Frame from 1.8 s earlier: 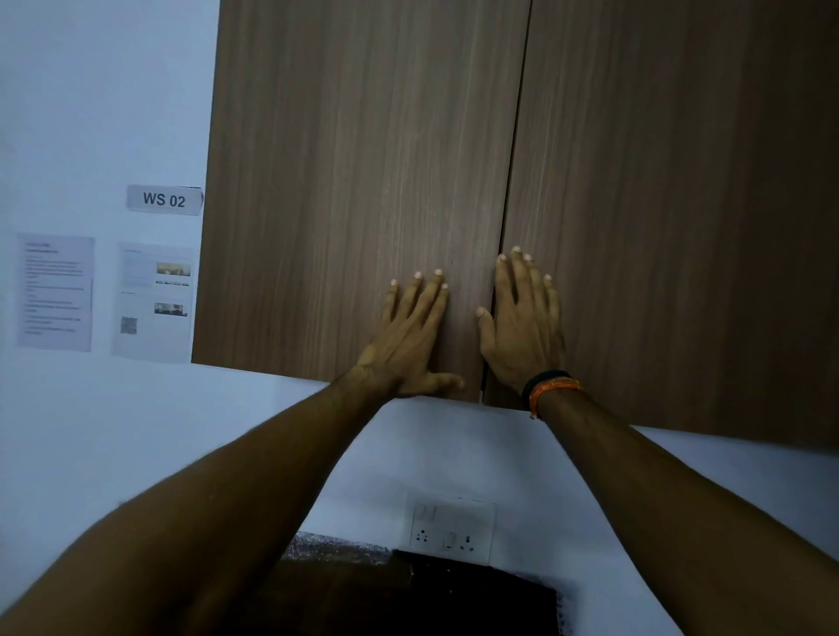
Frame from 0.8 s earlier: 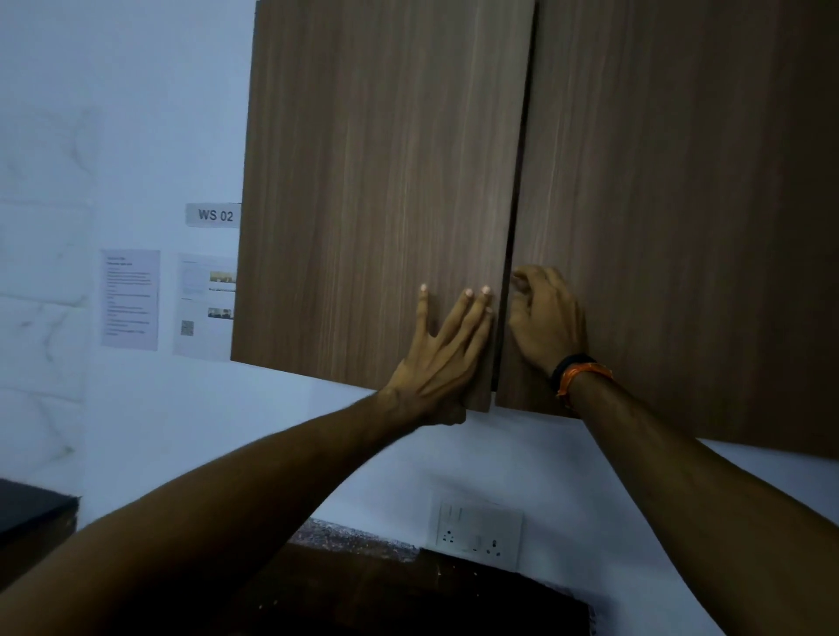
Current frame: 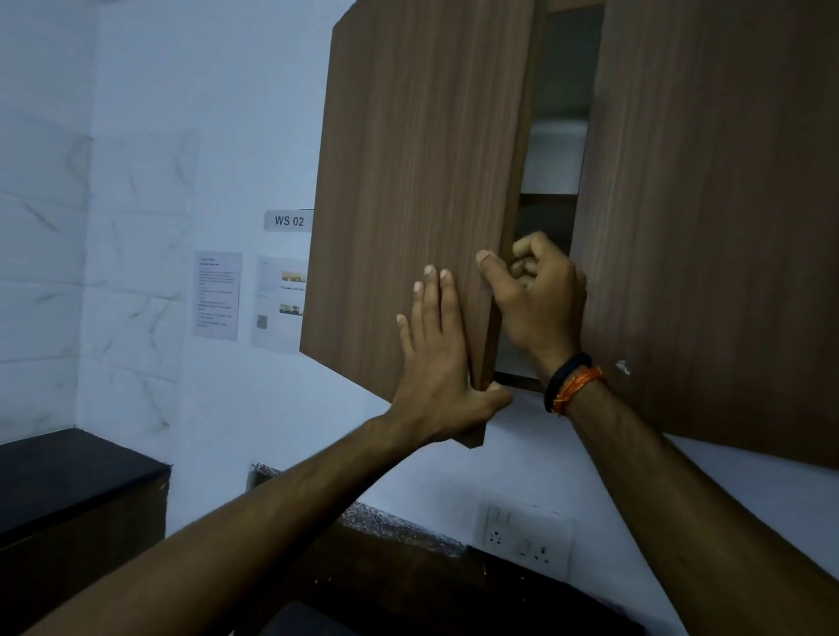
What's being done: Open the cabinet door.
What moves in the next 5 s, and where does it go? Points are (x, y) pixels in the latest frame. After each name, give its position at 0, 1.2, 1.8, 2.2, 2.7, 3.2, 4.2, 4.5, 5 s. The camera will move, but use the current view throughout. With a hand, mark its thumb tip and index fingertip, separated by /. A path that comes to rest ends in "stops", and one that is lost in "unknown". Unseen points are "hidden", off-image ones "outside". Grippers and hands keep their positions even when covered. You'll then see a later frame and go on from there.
wooden cabinet door with white inner face: (426, 203) (198, 152) (170, 167) (153, 185) (113, 223) stops
wooden cabinet door with white inner face: (714, 223) (714, 223) (714, 223) (714, 223) (714, 223) (714, 223) (713, 222) (755, 207) outside
left hand: (505, 382)/(446, 275) (29, 285)/outside (25, 309)/outside (70, 324)/(32, 242) (297, 362)/(288, 304) (541, 396)/(528, 352) (585, 388)/(587, 371) (672, 433)/(675, 401) outside
right hand: (486, 249)/(503, 266) (45, 220)/(62, 142) (87, 303)/(87, 222) (170, 321)/(173, 263) (401, 329)/(398, 281) (572, 353)/(586, 297) (572, 336)/(654, 279) (632, 353)/(739, 268) outside

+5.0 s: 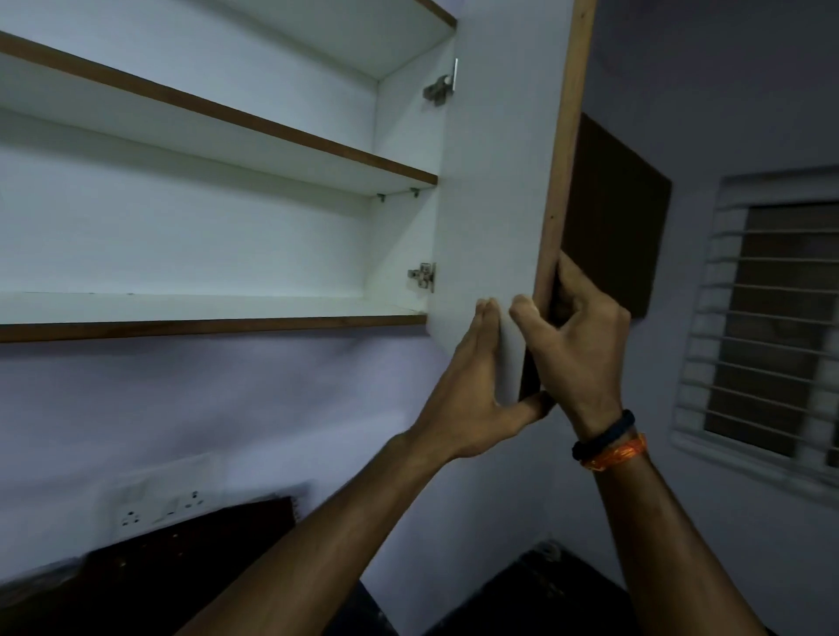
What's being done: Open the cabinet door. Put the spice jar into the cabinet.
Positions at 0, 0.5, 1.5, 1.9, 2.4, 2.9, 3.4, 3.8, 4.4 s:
wooden cabinet door with white inner face: (505, 177) (570, 189) (588, 211) (558, 244) (558, 244) hidden hidden hidden hidden
left hand: (555, 395)/(501, 299) (641, 408)/(585, 312) (590, 394)/(589, 322) (453, 406)/(451, 349) (276, 473)/(257, 411) outside outside outside outside
right hand: (519, 293)/(543, 241) (641, 307)/(690, 269) (643, 343)/(694, 290) (481, 356)/(479, 321) (296, 458)/(294, 414) outside outside outside outside

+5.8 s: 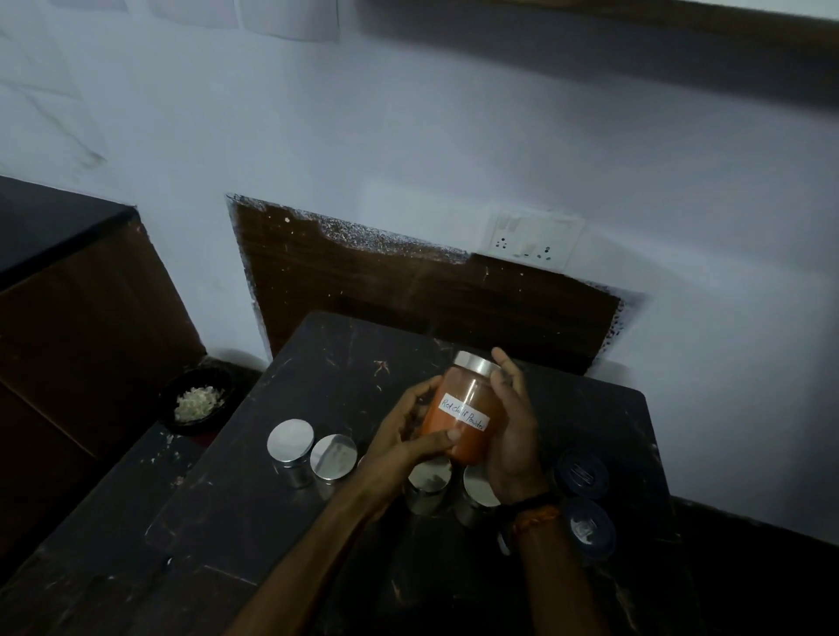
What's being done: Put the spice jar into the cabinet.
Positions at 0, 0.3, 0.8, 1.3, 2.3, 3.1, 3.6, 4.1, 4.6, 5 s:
steel-lidded jar of red chilli powder: (463, 409) (479, 358) (534, 196) (525, 29) outside outside outside stops
left hand: (460, 436)/(445, 377) (474, 390)/(457, 327) (547, 242)/(512, 147) outside outside outside outside outside outside (452, 35)/(458, 20)
right hand: (490, 375)/(495, 348) (509, 321)/(507, 297) (582, 139)/(566, 113) outside outside outside outside outside outside (474, 33)/outside

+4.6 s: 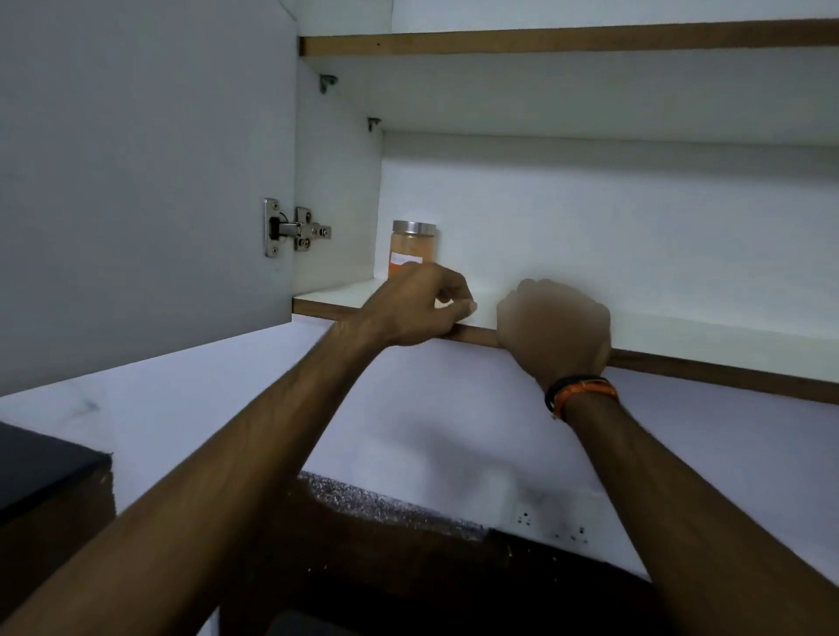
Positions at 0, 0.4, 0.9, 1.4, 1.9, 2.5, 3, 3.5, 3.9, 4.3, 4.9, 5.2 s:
steel-lidded clear jar of cloves: hidden hidden outside outside outside outside outside outside outside (505, 591) (546, 432) (544, 387)
left hand: (470, 302)/(468, 307) (474, 404)/(477, 383) outside outside outside outside outside outside outside (483, 628)/(462, 507) (536, 353)/(529, 325) (542, 333)/(533, 300)
right hand: (521, 295)/(528, 321) (493, 386)/(494, 350) outside outside outside outside outside outside outside (527, 500)/(512, 461) (557, 350)/(557, 296) (562, 314)/(552, 276)

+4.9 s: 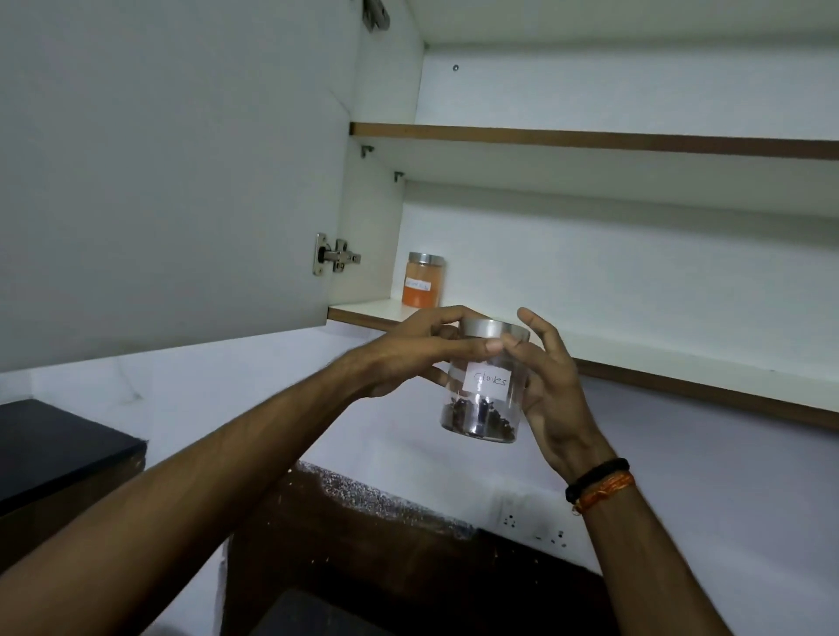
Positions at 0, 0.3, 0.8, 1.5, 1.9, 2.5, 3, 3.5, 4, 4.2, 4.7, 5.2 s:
steel-lidded clear jar of cloves: (486, 380) (488, 356) (484, 268) (470, 265) (471, 285) (468, 291) stops
left hand: (492, 342)/(493, 327) (498, 331)/(498, 311) (489, 249)/(489, 235) (475, 253)/(474, 239) (477, 278)/(478, 262) (477, 265)/(477, 246) (472, 301)/(475, 286) (450, 433)/(455, 408) outside outside outside outside
right hand: (505, 341)/(514, 310) (510, 318)/(513, 296) (533, 305)/(532, 316) (532, 318)/(534, 338) (530, 319)/(533, 337) (533, 318)/(535, 338) (533, 329)/(536, 347) (469, 441)/(462, 422) outside outside outside outside

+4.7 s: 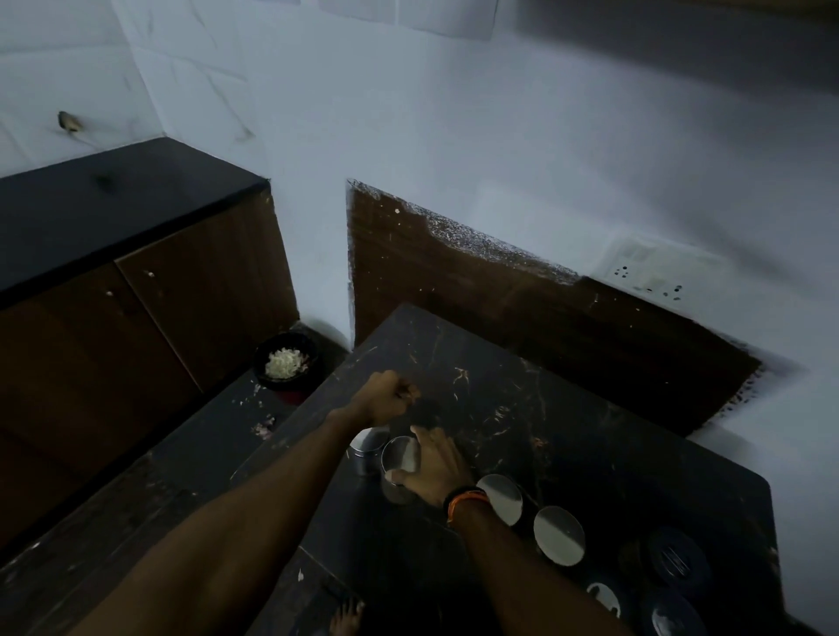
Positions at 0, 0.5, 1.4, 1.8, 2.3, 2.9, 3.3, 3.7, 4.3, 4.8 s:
steel-lidded clear jar of cinnamon: (401, 468) (402, 468) (506, 303) (591, 244) (704, 148) outside outside outside outside outside
left hand: (404, 399)/(416, 399) (395, 401)/(405, 402) (470, 309)/(488, 310) (566, 295)/(557, 248) (684, 120)/(651, 155) outside outside outside outside outside
right hand: (388, 473)/(415, 423) (384, 482)/(413, 431) (528, 295)/(519, 261) (617, 164)/(587, 166) (729, 67)/(704, 51) outside outside outside outside outside

